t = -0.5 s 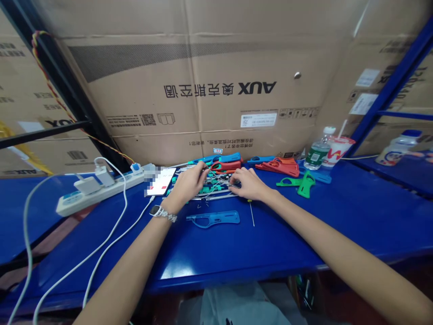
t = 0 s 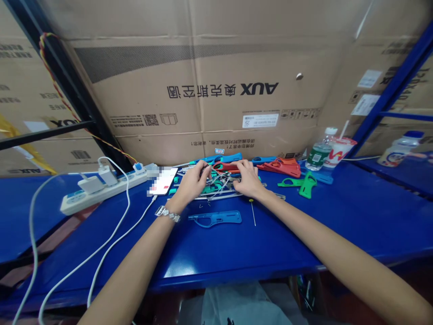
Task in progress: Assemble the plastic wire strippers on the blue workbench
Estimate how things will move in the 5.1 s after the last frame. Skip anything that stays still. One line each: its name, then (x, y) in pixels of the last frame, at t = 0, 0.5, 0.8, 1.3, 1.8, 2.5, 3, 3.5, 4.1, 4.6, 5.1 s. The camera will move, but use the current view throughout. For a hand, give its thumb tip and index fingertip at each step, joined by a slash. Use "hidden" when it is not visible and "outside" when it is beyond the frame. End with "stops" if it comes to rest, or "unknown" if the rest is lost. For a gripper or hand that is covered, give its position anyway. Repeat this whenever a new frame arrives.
metal tube with wired mechanism: hidden hidden (213, 173) (215, 175) (213, 174) (214, 174) (212, 195) (209, 204) (209, 203) (206, 213) (209, 213)
left hand: (210, 167)/(209, 176) (209, 167)/(208, 174) (207, 169)/(206, 173) (211, 183)/(211, 184) (210, 180)/(209, 175) (203, 172)/(206, 161) (200, 193)/(204, 190) (200, 200)/(202, 201) (202, 196)/(202, 195) (194, 212)/(199, 209) (200, 222)/(211, 215)
right hand: (236, 180)/(230, 169) (223, 178)/(218, 165) (229, 168)/(220, 164) (222, 160)/(218, 160) (219, 159)/(217, 160) (226, 179)/(222, 174) (227, 197)/(223, 193) (225, 209)/(218, 205) (219, 212)/(223, 211) (219, 222)/(219, 221) (222, 222)/(215, 220)

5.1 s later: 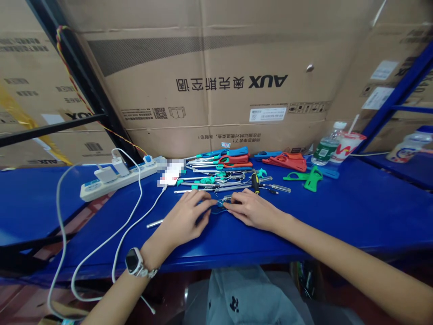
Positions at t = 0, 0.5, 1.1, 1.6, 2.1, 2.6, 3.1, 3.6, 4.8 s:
blue plastic handle shell: (220, 208) (225, 209) (231, 208) (232, 209) (228, 207) (228, 208) (234, 207) (233, 208) (222, 204)
metal tube with wired mechanism: (217, 202) (222, 203) (224, 202) (225, 199) (228, 197) (228, 199) (229, 199) (229, 206) (219, 201)
left hand: (209, 210)/(219, 204) (223, 211)/(223, 215) (223, 215)/(226, 215) (223, 210)/(227, 205) (228, 196)/(226, 198) (229, 198)/(226, 199) (230, 212)/(231, 208) (231, 211)/(225, 215) (211, 200)/(216, 200)
right hand: (229, 210)/(222, 209) (230, 213)/(223, 211) (229, 199)/(228, 199) (234, 197)/(231, 197) (234, 201)/(233, 199) (232, 198)/(231, 201) (234, 196)/(231, 198) (235, 207)/(234, 204) (238, 202)/(229, 200)

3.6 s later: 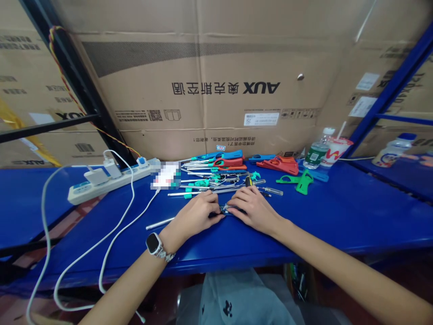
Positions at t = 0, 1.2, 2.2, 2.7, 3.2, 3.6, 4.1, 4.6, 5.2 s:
blue plastic handle shell: (225, 211) (216, 207) (214, 208) (214, 208) (213, 207) stops
metal tube with wired mechanism: (223, 209) (213, 203) (211, 203) (211, 204) (211, 203) (211, 203) (207, 204) (206, 205) (204, 206)
left hand: (224, 214)/(218, 218) (205, 203)/(209, 203) (207, 204)/(211, 205) (207, 203)/(208, 207) (206, 205)/(206, 209) (205, 204)/(206, 208) (200, 207)/(206, 206) (197, 209)/(204, 210) (196, 208)/(200, 209)
right hand: (228, 209)/(227, 207) (231, 205)/(223, 202) (218, 201)/(220, 205) (218, 203)/(220, 208) (219, 202)/(220, 207) (225, 212)/(218, 206) (223, 213)/(215, 202) (223, 213)/(215, 202) (217, 207)/(210, 202)

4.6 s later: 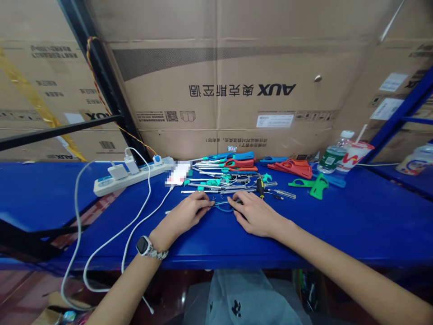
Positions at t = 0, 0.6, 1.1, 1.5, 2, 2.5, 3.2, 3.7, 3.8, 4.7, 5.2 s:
blue plastic handle shell: (223, 206) (223, 206) (215, 205) (214, 205) (215, 204) (214, 205) (218, 206) (217, 205) (215, 205) (217, 208) (218, 209)
metal tube with wired mechanism: (219, 203) (216, 205) (210, 203) stops
left hand: (210, 207)/(216, 208) (209, 206)/(212, 207) (206, 206)/(209, 207) (207, 204)/(210, 205) (207, 203)/(210, 204) (207, 203)/(210, 205) (205, 204)/(209, 205) (203, 203)/(209, 203) (204, 204)/(209, 204) (207, 204)/(211, 204) (207, 205)/(212, 202)
right hand: (234, 212)/(227, 201) (229, 206)/(222, 201) (217, 202)/(215, 205) (216, 203)/(213, 205) (217, 202)/(217, 203) (217, 202)/(217, 202) (217, 201)/(217, 204) (215, 207)/(216, 207) (215, 206)/(217, 207) (216, 204)/(214, 202) (216, 204)/(215, 207)

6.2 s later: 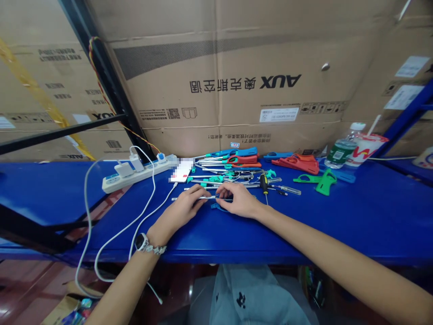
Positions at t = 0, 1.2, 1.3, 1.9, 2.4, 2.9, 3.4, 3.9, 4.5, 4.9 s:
blue plastic handle shell: (218, 206) (215, 205) (215, 204) (221, 206) (220, 206) (225, 205) (232, 203) stops
metal tube with wired mechanism: (210, 198) (212, 201) (212, 200) (217, 201) (216, 201) (220, 201) (226, 200) (235, 199) (233, 199) (225, 200)
left hand: (207, 198)/(212, 199) (211, 203)/(218, 197) (211, 202)/(218, 194) (214, 206)/(219, 207) (213, 207)/(220, 206) (215, 204)/(219, 207) (222, 204)/(228, 196) (233, 197)/(238, 200) (227, 202)/(235, 204) (208, 187)/(218, 187)
right hand: (217, 201)/(217, 198) (214, 205)/(218, 204) (215, 206)/(219, 202) (224, 201)/(220, 191) (223, 200)/(217, 193) (227, 191)/(221, 188) (245, 199)/(244, 200) (240, 199)/(242, 199) (240, 199)/(244, 199) (224, 179)/(221, 175)

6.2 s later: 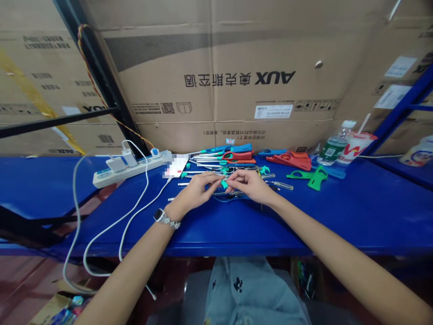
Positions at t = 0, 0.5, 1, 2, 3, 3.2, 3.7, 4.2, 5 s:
small green plastic trigger: (225, 184) (223, 190) (224, 195) (223, 195) (226, 195) (227, 195) (226, 194) (228, 193) (231, 191)
left hand: (221, 183)/(229, 180) (221, 188)/(222, 189) (219, 193)/(222, 195) (218, 193)/(221, 197) (222, 194)/(220, 199) (222, 194)/(220, 198) (216, 196)/(222, 193) (221, 194)/(222, 197) (221, 192)/(223, 196)
right hand: (225, 183)/(228, 183) (231, 190)/(229, 187) (231, 193)/(230, 190) (231, 193)/(229, 191) (231, 193)/(229, 191) (231, 193)/(229, 190) (225, 196)/(225, 195) (227, 194)/(226, 194) (229, 194)/(226, 192)

